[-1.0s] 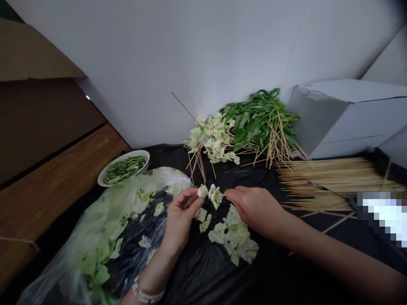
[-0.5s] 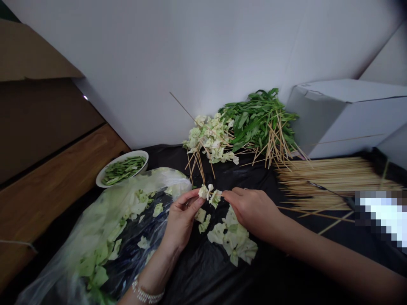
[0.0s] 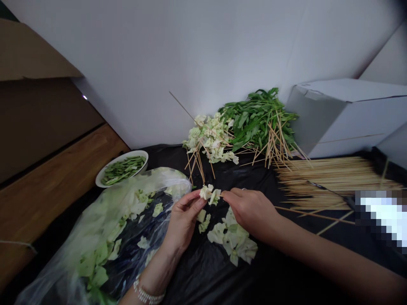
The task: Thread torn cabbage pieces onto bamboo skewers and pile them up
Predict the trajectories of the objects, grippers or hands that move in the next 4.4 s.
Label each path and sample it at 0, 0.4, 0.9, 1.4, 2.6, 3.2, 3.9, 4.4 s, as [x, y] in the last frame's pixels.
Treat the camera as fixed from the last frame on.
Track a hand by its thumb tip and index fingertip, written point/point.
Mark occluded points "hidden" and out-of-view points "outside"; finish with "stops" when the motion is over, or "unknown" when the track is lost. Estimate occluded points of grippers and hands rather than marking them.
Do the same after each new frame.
bamboo skewer with cabbage pieces: [219, 197] [218, 196] [224, 180] [220, 183] [216, 196] stops
small pale cabbage piece: [205, 192] [209, 195] [216, 179] [213, 184] [207, 197] [207, 199] [207, 198] hidden
torn pale green cabbage piece: [216, 233] [216, 233] [215, 234] [203, 201] [198, 194] [196, 192] [199, 192] [201, 194]
left hand: [205, 201]/[202, 192] [210, 203]/[204, 193] [218, 247]/[217, 234] [202, 198]/[197, 201] [196, 193]/[194, 189] [199, 194]/[196, 185] [197, 195]/[194, 188] [200, 196]/[196, 190]
right hand: [230, 202]/[224, 202] [233, 201]/[226, 202] [236, 186]/[229, 184] [232, 187]/[227, 189] [226, 198]/[226, 203] [226, 199]/[222, 203] [227, 200]/[227, 206] [226, 202]/[225, 208]

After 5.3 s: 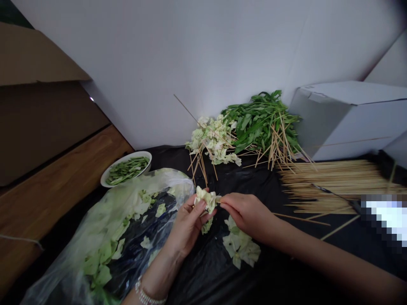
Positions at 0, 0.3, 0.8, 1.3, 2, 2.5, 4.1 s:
bamboo skewer with cabbage pieces: [214, 201] [210, 198] [215, 195] [214, 197] [212, 198] [195, 187] [217, 136]
torn pale green cabbage piece: [201, 197] [191, 194] [191, 189] [195, 188] [194, 194] [167, 190] hidden
left hand: [205, 199]/[206, 190] [198, 195]/[201, 190] [191, 192]/[195, 182] [196, 194]/[197, 189] [206, 203]/[205, 188] [190, 196]/[186, 179] [229, 226]/[237, 223]
right hand: [223, 204]/[220, 208] [226, 201]/[224, 207] [226, 199]/[224, 205] [226, 200]/[225, 207] [224, 202]/[222, 208] [241, 185]/[243, 191] [213, 137]/[214, 133]

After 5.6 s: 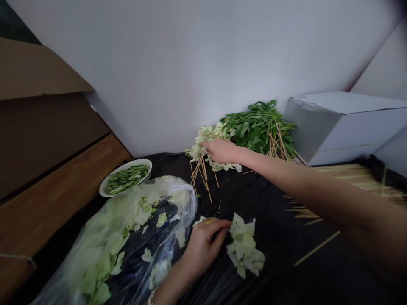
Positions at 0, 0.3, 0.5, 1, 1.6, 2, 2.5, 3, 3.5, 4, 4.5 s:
bamboo skewer: hidden hidden hidden hidden hidden [302, 194] [282, 201] [279, 212] [272, 224] [268, 229] [265, 224]
folded whitish cabbage piece: hidden hidden hidden hidden [236, 227] [236, 227] [237, 228] [220, 208] [223, 215] [220, 219] [223, 213]
left hand: [226, 228]/[235, 227] [225, 226]/[232, 224] [224, 225]/[231, 223] [241, 253]/[245, 232] [231, 231]/[236, 222] [232, 233]/[238, 231] [234, 235]/[241, 230] [215, 212]/[214, 214] [217, 214]/[219, 213] [225, 217]/[220, 217] [228, 223]/[227, 215]
right hand: [215, 153]/[202, 146] [230, 162]/[222, 165] [266, 176]/[263, 183] [309, 195]/[302, 198] [274, 198]/[271, 201] [275, 199]/[271, 201] [246, 189]/[240, 190] [247, 206]/[236, 199] [233, 217]/[237, 220] [231, 233]/[228, 231] [232, 220]/[230, 222]

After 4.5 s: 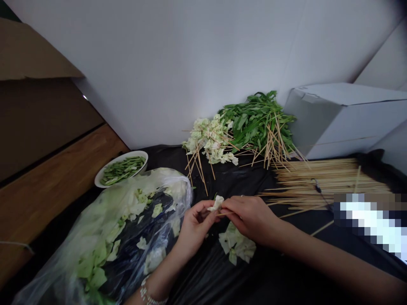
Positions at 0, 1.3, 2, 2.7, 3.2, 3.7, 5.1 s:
bamboo skewer: [258, 215] [256, 203] [262, 210] [268, 218] [272, 221] [263, 209] [262, 208]
folded whitish cabbage piece: [216, 204] [207, 197] [209, 199] [213, 201] [213, 202] [208, 198] [225, 196]
left hand: [221, 214]/[220, 207] [209, 205]/[209, 197] [209, 207]/[209, 197] [211, 210]/[211, 205] [211, 212]/[212, 206] [207, 207]/[206, 203] [201, 201]/[204, 201]
right hand: [225, 212]/[223, 214] [232, 203]/[222, 195] [236, 206]/[224, 203] [237, 212]/[226, 209] [236, 213]/[225, 210] [239, 207]/[233, 212] [240, 201]/[234, 204]

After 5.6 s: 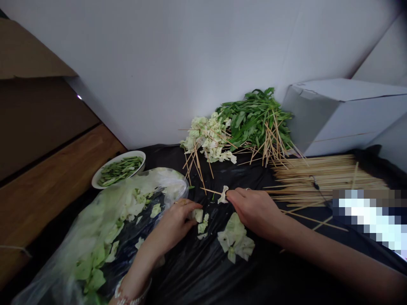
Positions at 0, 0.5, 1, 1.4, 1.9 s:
bamboo skewer: [262, 205] [257, 204] [257, 209] [254, 211] [255, 206]
small pale cabbage piece: [198, 215] [219, 208] [222, 210] [221, 211] [216, 208]
left hand: [196, 220]/[204, 209] [218, 216]/[215, 203] [218, 218]/[218, 208] [222, 218]/[218, 202] [208, 211]/[213, 199]
right hand: [235, 199]/[231, 203] [228, 198]/[233, 209] [224, 210]/[228, 215] [225, 208]/[231, 215] [226, 204]/[228, 209]

